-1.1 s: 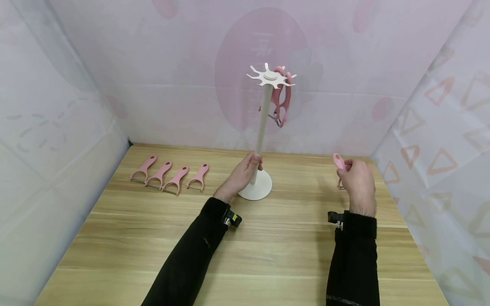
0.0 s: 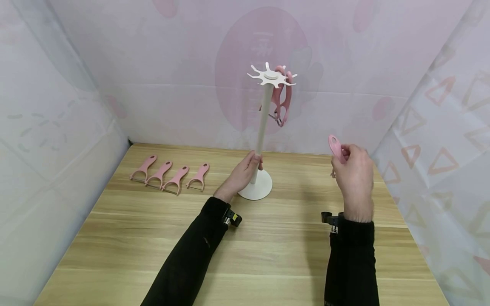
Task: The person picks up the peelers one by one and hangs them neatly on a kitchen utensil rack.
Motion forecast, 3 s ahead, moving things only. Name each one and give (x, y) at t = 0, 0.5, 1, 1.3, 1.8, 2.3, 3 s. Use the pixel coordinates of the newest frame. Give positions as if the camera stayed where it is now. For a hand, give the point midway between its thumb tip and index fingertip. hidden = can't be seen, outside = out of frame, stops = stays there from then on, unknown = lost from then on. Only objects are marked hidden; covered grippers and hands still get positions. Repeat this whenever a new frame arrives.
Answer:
pink peeler: (337, 150) (332, 143) (325, 136) (324, 130) (321, 124) (314, 117) (307, 104)
right hand: (332, 153) (325, 144) (318, 137) (317, 133) (313, 125) (306, 117) (300, 105)

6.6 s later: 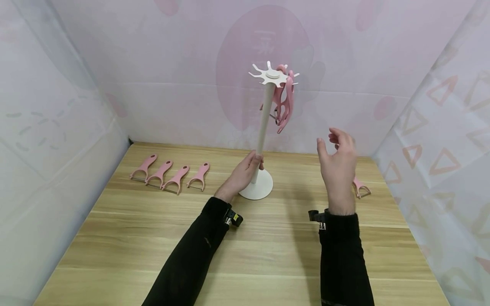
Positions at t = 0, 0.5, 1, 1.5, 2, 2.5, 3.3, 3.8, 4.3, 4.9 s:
pink peeler: (360, 187) (360, 187) (360, 187) hidden hidden hidden (351, 178) (350, 180) (349, 174) (348, 163)
right hand: (317, 134) (326, 139) (330, 145) (336, 153) (339, 159) (342, 167) (343, 178) (344, 183) (341, 174) (343, 166)

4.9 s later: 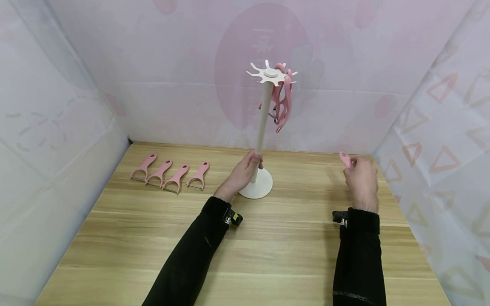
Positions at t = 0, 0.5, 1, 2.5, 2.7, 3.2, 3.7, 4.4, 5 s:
pink peeler: (348, 162) (347, 153) (344, 147) (324, 133) (319, 132) (306, 127) (291, 118) (284, 106) (280, 105)
right hand: (343, 165) (343, 157) (340, 151) (317, 135) (312, 134) (300, 129) (287, 121) (282, 108) (276, 109)

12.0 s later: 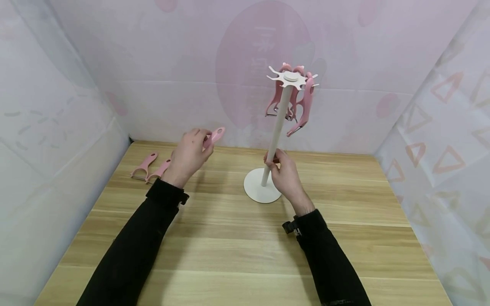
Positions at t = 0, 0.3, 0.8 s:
pink peeler: (212, 139) (214, 132) (217, 120)
left hand: (206, 140) (208, 133) (211, 122)

